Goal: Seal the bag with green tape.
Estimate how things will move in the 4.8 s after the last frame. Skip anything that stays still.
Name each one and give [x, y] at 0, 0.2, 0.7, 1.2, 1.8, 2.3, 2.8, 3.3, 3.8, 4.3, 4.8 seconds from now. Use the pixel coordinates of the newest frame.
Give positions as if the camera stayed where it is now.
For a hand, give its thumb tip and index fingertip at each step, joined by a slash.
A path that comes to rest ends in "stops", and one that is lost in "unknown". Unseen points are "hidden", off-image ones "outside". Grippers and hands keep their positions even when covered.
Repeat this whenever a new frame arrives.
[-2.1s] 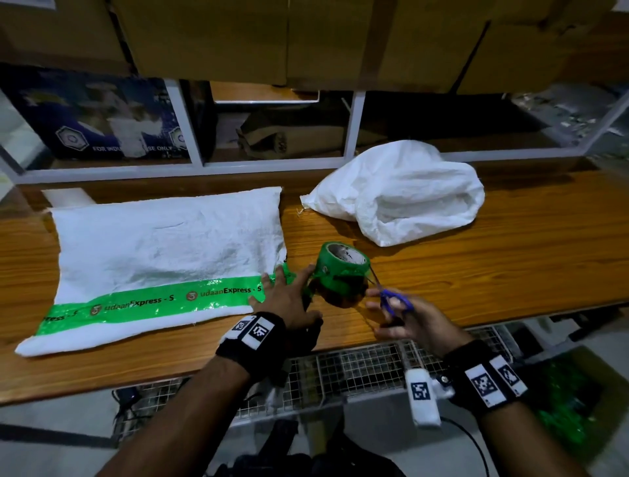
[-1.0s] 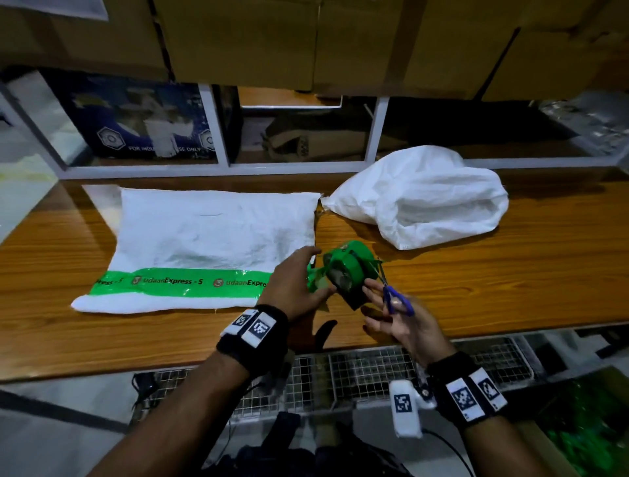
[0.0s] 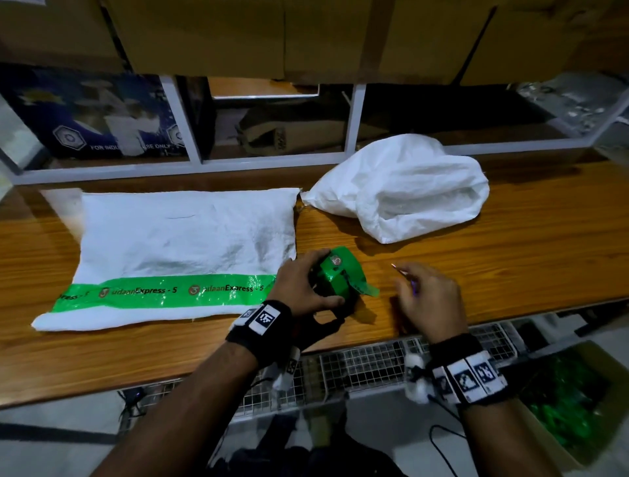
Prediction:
green tape roll: [339, 273] [338, 274] [341, 273] [340, 273] [341, 280] [344, 278] [354, 273] [362, 268] [362, 268] [366, 262] [366, 260]
blue-handled scissors: [409, 278] [420, 285] stops
small green tape scrap: [369, 289] [365, 289] [393, 272] [387, 322] hidden hidden hidden hidden hidden hidden hidden
left hand: [342, 301]/[329, 250] [343, 302]/[328, 251] [339, 300]/[326, 250] [342, 303]/[328, 250] [318, 304]/[308, 248] [320, 285]/[315, 282] [316, 287]/[309, 273] [303, 292]/[297, 286] [298, 291]/[291, 285] [284, 290]/[278, 286] [296, 294]/[293, 273]
right hand: [395, 284]/[395, 268] [351, 297]/[360, 280] [404, 266]/[402, 268] [400, 348]/[390, 329] [357, 309]/[334, 255] [336, 305]/[339, 248] [339, 297]/[355, 248] [346, 298]/[354, 247] [351, 303]/[360, 249] [364, 289]/[352, 268] [353, 290]/[351, 276]

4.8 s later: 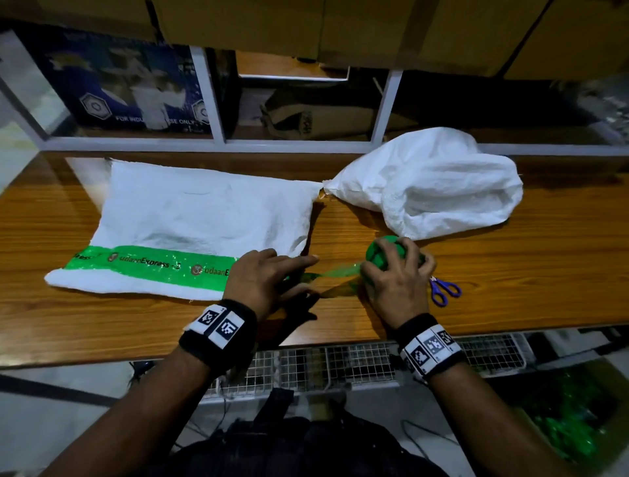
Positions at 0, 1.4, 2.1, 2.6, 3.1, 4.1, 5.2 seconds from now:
green tape roll: [387, 256] [388, 280] stops
blue-handled scissors: [439, 287] [439, 287] [438, 281] [442, 299] [459, 304] [358, 311] [476, 295]
left hand: [315, 284]/[313, 263] [341, 302]/[337, 276] [355, 291]/[357, 272] [361, 287]/[359, 271] [356, 290]/[360, 273] [346, 280]/[349, 256] [279, 312]/[285, 309]
right hand: [371, 285]/[370, 271] [388, 325]/[379, 261] [446, 293]/[451, 285] [451, 310]/[460, 304] [443, 312]/[458, 335] [349, 300]/[354, 320] [294, 280]/[309, 276]

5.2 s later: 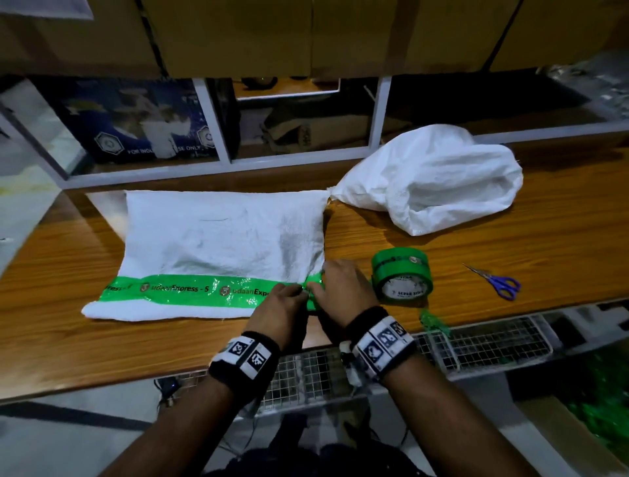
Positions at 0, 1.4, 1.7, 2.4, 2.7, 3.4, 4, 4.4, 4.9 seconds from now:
white bag with green tape strip: [221, 253] [218, 271] [220, 266] [214, 269] stops
left hand: [301, 316]/[305, 312] [272, 326]/[284, 294] [309, 329]/[295, 303] [280, 336]/[247, 301] [176, 341]/[172, 321] [146, 353]/[132, 321] [174, 356]/[167, 322] [259, 331]/[247, 298] [314, 316]/[308, 285]
right hand: [311, 284]/[325, 279] [299, 304]/[286, 294] [323, 307]/[306, 302] [286, 326]/[286, 300] [291, 319]/[280, 296] [169, 343]/[173, 315] [264, 323]/[266, 295] [290, 318]/[290, 290] [327, 308]/[326, 275]

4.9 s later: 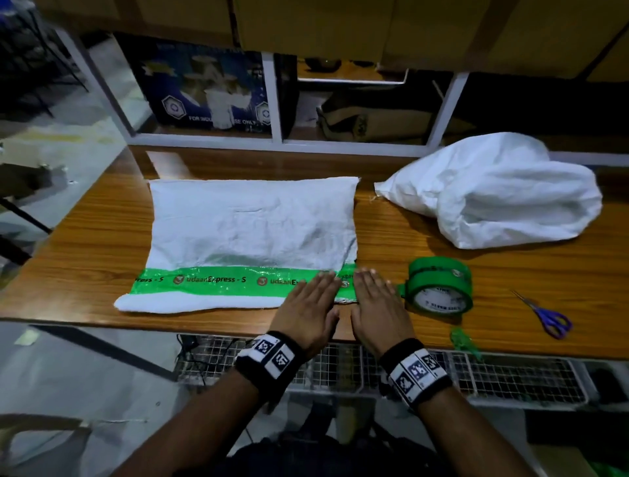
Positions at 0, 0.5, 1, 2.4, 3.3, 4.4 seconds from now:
white bag with green tape strip: [251, 241] [251, 241] [251, 241] [88, 130] [261, 253] [261, 253]
left hand: [341, 309]/[339, 278] [245, 303]/[221, 276] [203, 296]/[187, 269] [157, 316]/[203, 339] [199, 347]/[187, 307] [171, 354]/[151, 313]
right hand: [354, 304]/[358, 271] [291, 310]/[285, 272] [236, 309]/[236, 281] [61, 150]/[64, 140] [230, 325]/[233, 295] [213, 353]/[196, 298]

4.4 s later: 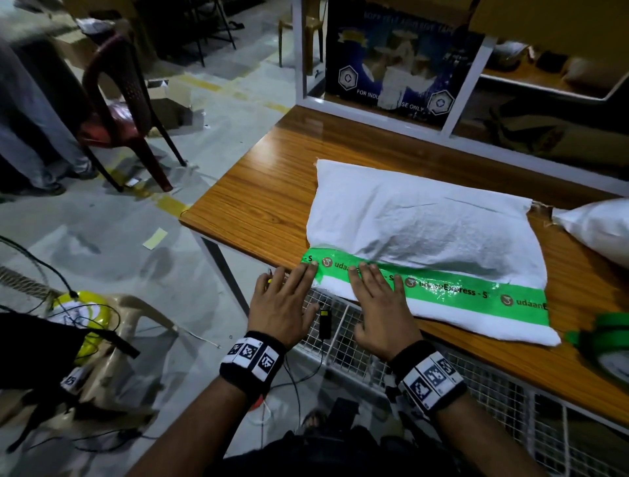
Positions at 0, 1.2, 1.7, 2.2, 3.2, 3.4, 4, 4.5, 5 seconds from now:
left hand: [319, 308]/[312, 265] [304, 309]/[293, 260] [307, 315]/[291, 262] [316, 323]/[321, 282] [345, 312]/[339, 266] [348, 309]/[337, 266] [386, 293]/[367, 263] [376, 285]/[360, 254] [338, 277]/[331, 240]
right hand: [355, 322]/[353, 266] [311, 281]/[322, 277] [329, 278]/[329, 279] [370, 310]/[336, 293] [357, 291]/[355, 262] [418, 300]/[414, 271] [474, 311]/[473, 285] stops

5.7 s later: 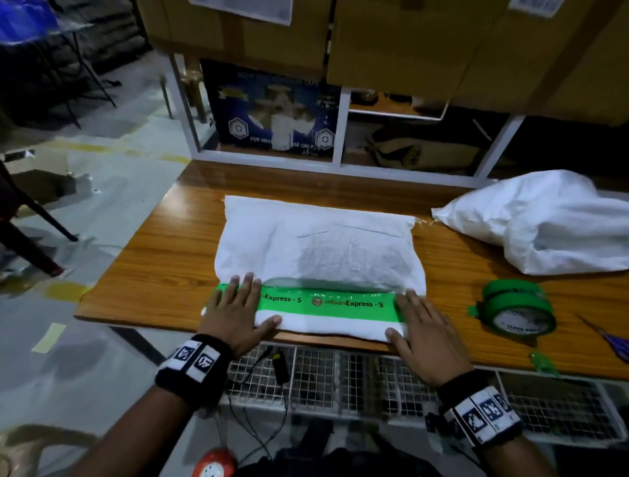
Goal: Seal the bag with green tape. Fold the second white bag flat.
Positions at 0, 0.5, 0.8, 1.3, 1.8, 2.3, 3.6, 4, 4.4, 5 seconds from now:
white bag with green tape strip: [319, 266] [347, 211] [361, 191] [360, 194] [374, 193] [456, 198] [537, 217] stops
plain crumpled white bag: [545, 220] [545, 220] [545, 220] [545, 220] [576, 215] outside outside [423, 180] [345, 228] [387, 230]
left hand: [279, 315]/[257, 276] [317, 252]/[306, 216] [318, 241]/[313, 215] [379, 235]/[370, 214] [398, 236]/[399, 216] [473, 239]/[470, 219] [575, 165]/[551, 167] [335, 197]/[329, 212] [274, 261]/[255, 242] [321, 243]/[295, 204]
right hand: [391, 328]/[397, 295] [361, 258]/[357, 233] [372, 234]/[367, 213] [508, 189]/[501, 180] [516, 247]/[506, 208] outside outside [381, 184]/[370, 187] [297, 280]/[295, 227] [426, 271]/[426, 240]

